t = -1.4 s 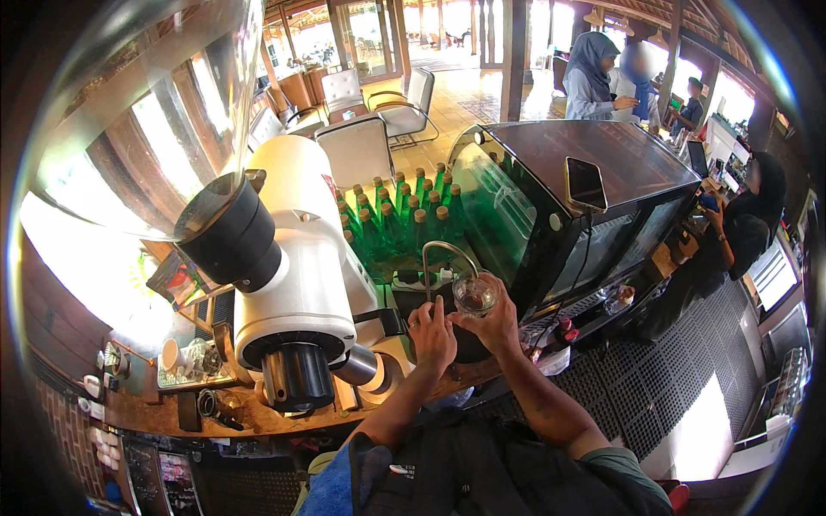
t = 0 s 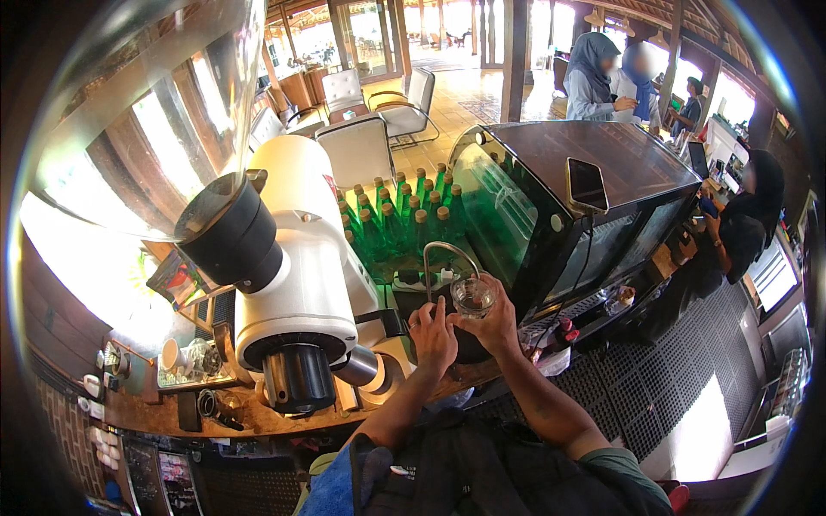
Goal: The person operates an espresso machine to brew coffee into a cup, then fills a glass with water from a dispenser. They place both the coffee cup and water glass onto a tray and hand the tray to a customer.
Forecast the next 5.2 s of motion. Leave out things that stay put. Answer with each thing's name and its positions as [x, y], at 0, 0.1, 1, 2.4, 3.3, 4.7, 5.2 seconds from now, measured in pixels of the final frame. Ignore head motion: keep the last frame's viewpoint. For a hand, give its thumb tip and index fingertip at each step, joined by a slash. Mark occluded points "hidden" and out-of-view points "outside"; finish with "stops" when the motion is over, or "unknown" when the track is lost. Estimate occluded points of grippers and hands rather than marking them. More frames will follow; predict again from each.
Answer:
clear drinking glass: [472, 297] [472, 296] [473, 295] [473, 295] [476, 298] [684, 451] [743, 433]
left hand: [448, 319]/[441, 300] [448, 319]/[440, 300] [447, 321]/[440, 298] [449, 318]/[439, 298] [448, 320]/[439, 298] [486, 431]/[479, 435] [604, 383]/[601, 387]
right hand: [452, 317]/[477, 277] [452, 316]/[477, 277] [452, 317]/[478, 276] [451, 316]/[476, 277] [451, 319]/[479, 280] [673, 448]/[691, 442] [737, 424]/[746, 431]

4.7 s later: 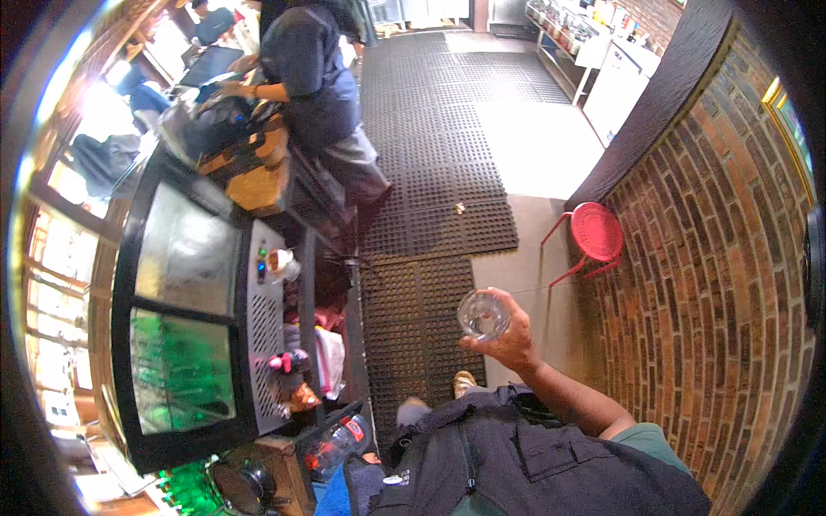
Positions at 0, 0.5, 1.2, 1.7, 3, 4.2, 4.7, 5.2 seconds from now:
clear drinking glass: [484, 316] [554, 147] [516, 40] outside outside outside outside outside
left hand: [378, 444]/[383, 447] [382, 294]/[385, 299] [414, 163]/[411, 167] [393, 91]/[397, 93] [367, 33]/[363, 36] outside outside outside
right hand: [461, 340]/[481, 293] [530, 160]/[557, 143] [501, 47]/[518, 42] [468, 6]/[480, 1] outside outside outside outside

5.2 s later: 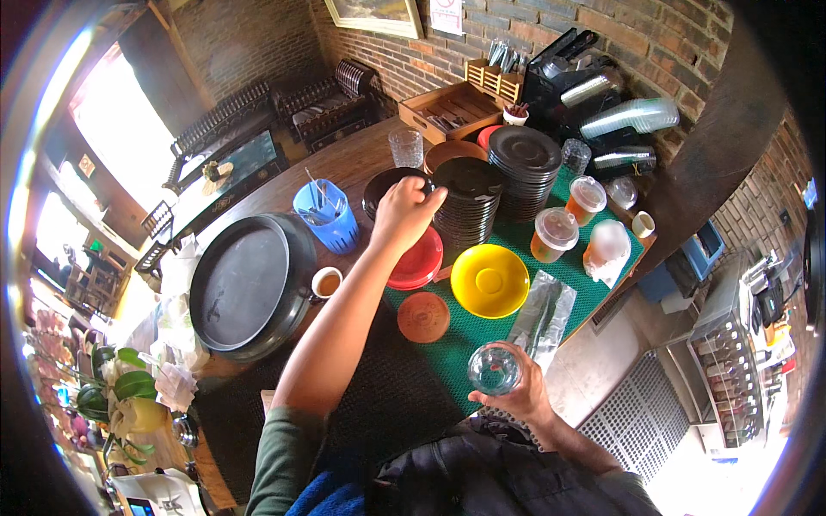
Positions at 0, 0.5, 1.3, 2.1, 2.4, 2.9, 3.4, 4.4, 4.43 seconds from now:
clear drinking glass: [494, 370] [496, 358] [358, 350] [347, 355] stops
glossy black saucer: [469, 178] [457, 174] [235, 411] [264, 453] [269, 450] [245, 461] [237, 477] [222, 508] [222, 508]
blue cloth: [329, 493] [329, 493] [329, 493] [329, 493] outside outside [269, 476] [318, 465] [324, 471]
left hand: [445, 192]/[420, 188] [440, 157]/[420, 160] [212, 406]/[226, 386] [242, 453]/[261, 429] [243, 451]/[254, 418] [243, 506]/[242, 475] [260, 488]/[265, 469] [230, 488]/[232, 477] [231, 487]/[233, 477]
right hand: [470, 398]/[494, 345] [472, 390]/[490, 336] [355, 387]/[354, 325] [355, 391]/[369, 325] outside [262, 499]/[245, 493] [265, 475]/[249, 473] [249, 485]/[239, 472] [249, 486]/[239, 473]

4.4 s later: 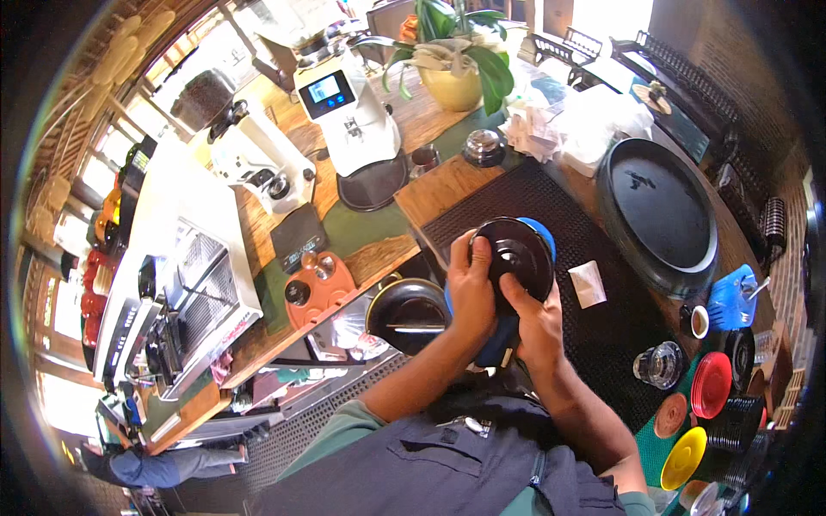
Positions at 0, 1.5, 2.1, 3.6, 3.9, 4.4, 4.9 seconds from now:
clear drinking glass: [659, 365] [659, 365] [659, 365] [667, 304] [658, 200] [646, 163] [646, 165]
glossy black saucer: [512, 262] [576, 178] [673, 215] [686, 214] stops
blue cloth: [503, 329] [506, 270] [508, 306] stops
left hand: [478, 232]/[485, 230] [503, 150]/[524, 150] [659, 192]/[656, 186] [591, 256]/[596, 231] [578, 293]/[594, 258] [583, 277]/[593, 260] [574, 236]/[579, 240]
right hand: [506, 268]/[511, 248] [512, 342]/[529, 318] [649, 409]/[670, 401] [641, 314]/[683, 297] [638, 208]/[678, 198] [628, 165]/[663, 164] [626, 165]/[667, 165]

